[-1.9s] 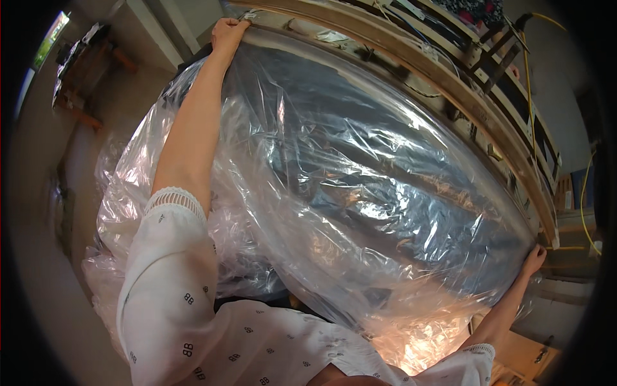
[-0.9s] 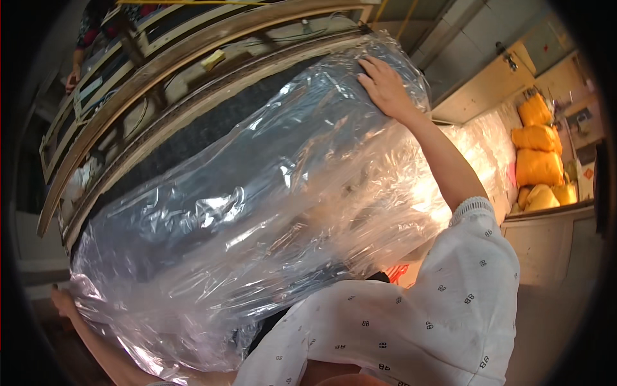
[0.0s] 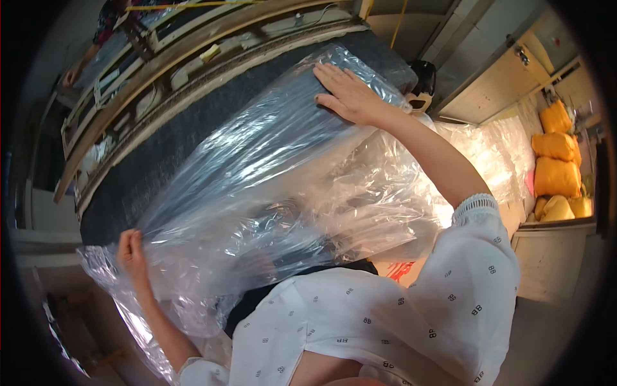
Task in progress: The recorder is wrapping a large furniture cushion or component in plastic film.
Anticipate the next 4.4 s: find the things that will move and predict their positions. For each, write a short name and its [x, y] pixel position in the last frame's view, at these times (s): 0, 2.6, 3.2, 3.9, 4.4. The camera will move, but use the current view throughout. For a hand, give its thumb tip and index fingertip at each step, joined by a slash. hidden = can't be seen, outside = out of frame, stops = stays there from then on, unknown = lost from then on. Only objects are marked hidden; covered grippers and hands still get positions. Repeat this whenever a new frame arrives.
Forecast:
large clear plastic film: [280, 188] [250, 184] [205, 226] [173, 246] [179, 241]
left hand: [135, 236]/[137, 238] [119, 200]/[116, 196] [164, 202]/[152, 190] [149, 291]/[144, 283] [143, 343]/[145, 337]
right hand: [323, 93]/[323, 67] [350, 52]/[356, 51] [292, 102]/[281, 82] [197, 250]/[187, 234] [207, 92]/[201, 82]

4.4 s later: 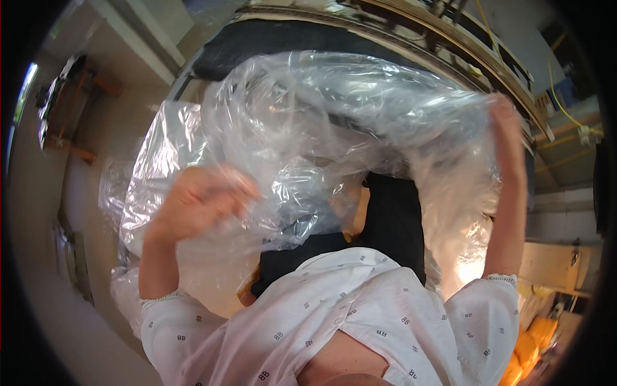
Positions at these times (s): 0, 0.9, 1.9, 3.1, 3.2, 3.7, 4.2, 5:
large clear plastic film: [328, 140] [463, 182] [435, 191] [421, 231] [432, 232] [442, 189] [413, 179] [356, 146]
left hand: [239, 194]/[255, 191] [463, 175]/[460, 158] [423, 154]/[424, 148] [221, 34]/[216, 35] [224, 35]/[220, 35] [192, 51]/[189, 53] [205, 43]/[200, 41] [229, 19]/[226, 22]
right hand: [492, 109]/[489, 98] [457, 174]/[454, 165] [431, 175]/[438, 151] [491, 327]/[493, 326] [509, 319]/[510, 318] [531, 187]/[534, 179] [531, 172]/[526, 172] [298, 225]/[301, 204]

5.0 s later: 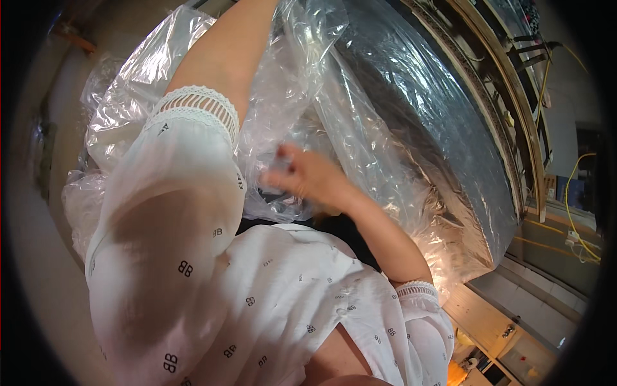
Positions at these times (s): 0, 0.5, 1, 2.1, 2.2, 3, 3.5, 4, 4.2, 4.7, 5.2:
large clear plastic film: [362, 125] [370, 171] [407, 195] [420, 196] [416, 195] [410, 187] [422, 194] [393, 148] [396, 137] [394, 126] [404, 147]
right hand: [272, 185]/[283, 162] [459, 273]/[457, 257] [468, 322]/[468, 314] [498, 251]/[504, 252] [490, 250]/[493, 250] [503, 214]/[504, 214] [518, 207]/[519, 206] [518, 212]/[517, 211] [520, 209]/[519, 210] [521, 213]/[519, 220] [520, 214]/[515, 214]

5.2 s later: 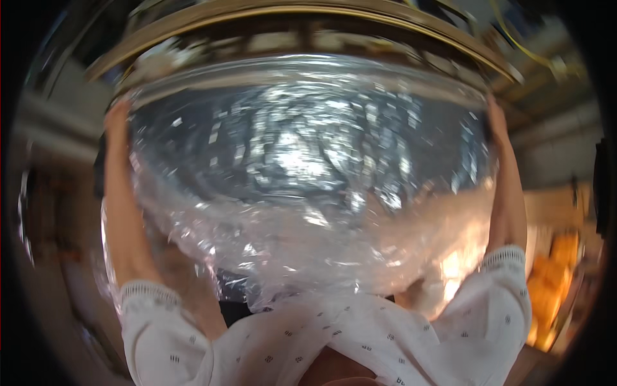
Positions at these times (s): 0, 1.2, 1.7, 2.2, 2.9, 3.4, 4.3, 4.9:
large clear plastic film: [308, 183] [395, 240] [423, 267] [407, 200] [310, 207] [293, 223] [325, 185] [307, 210]
left hand: [117, 99]/[119, 103] [170, 180]/[160, 174] [103, 139]/[100, 141] [115, 131]/[115, 136] [127, 112]/[123, 116] [122, 116]/[124, 118] [125, 112]/[123, 114] [126, 113]/[124, 116]
right hand: [491, 106]/[488, 108] [444, 235]/[452, 227] [506, 279]/[508, 278] [508, 163]/[510, 153] [492, 114]/[496, 105] [400, 228]/[398, 212] [458, 252]/[450, 259] [428, 237]/[415, 226]

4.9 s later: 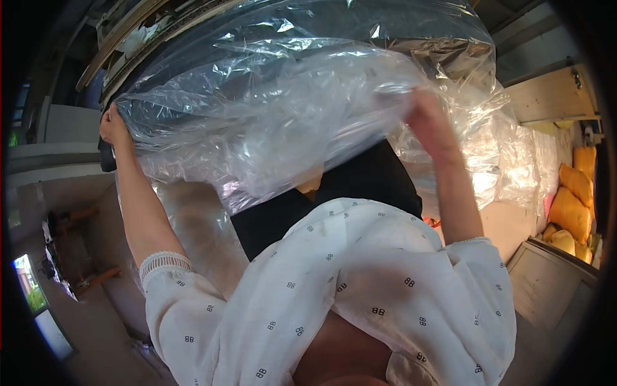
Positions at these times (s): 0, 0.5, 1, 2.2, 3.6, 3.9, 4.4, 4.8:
large clear plastic film: [289, 106] [329, 107] [397, 75] [281, 111] [327, 110] [337, 104] [350, 78] [336, 81]
left hand: [113, 104]/[112, 109] [119, 97]/[118, 102] [125, 93]/[125, 98] [110, 120]/[110, 126] [109, 117]/[106, 123] [106, 121]/[103, 127] [105, 129]/[104, 132] [86, 182]/[85, 178]
right hand: [420, 92]/[401, 87] [430, 134]/[434, 113] unknown

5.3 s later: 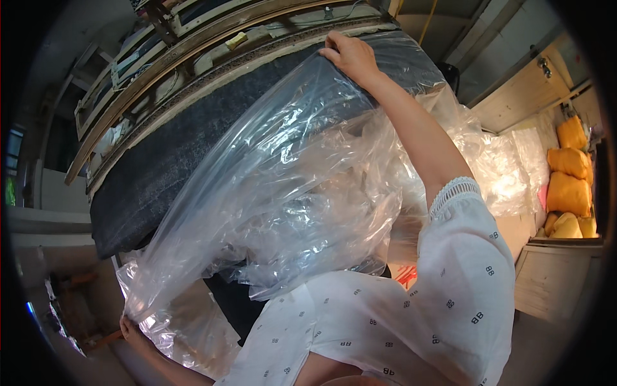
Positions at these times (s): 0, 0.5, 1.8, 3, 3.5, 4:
large clear plastic film: [294, 179] [261, 165] [264, 158] [341, 191] [330, 220] [357, 178]
left hand: [123, 318]/[124, 312] [80, 239]/[80, 236] [81, 202]/[82, 206] [149, 250]/[150, 244] [79, 249]/[78, 244] [100, 215]/[103, 221]
right hand: [324, 53]/[331, 49] outside [358, 8]/[366, 15] [382, 97]/[370, 87] [459, 204]/[460, 200] [518, 56]/[514, 51]

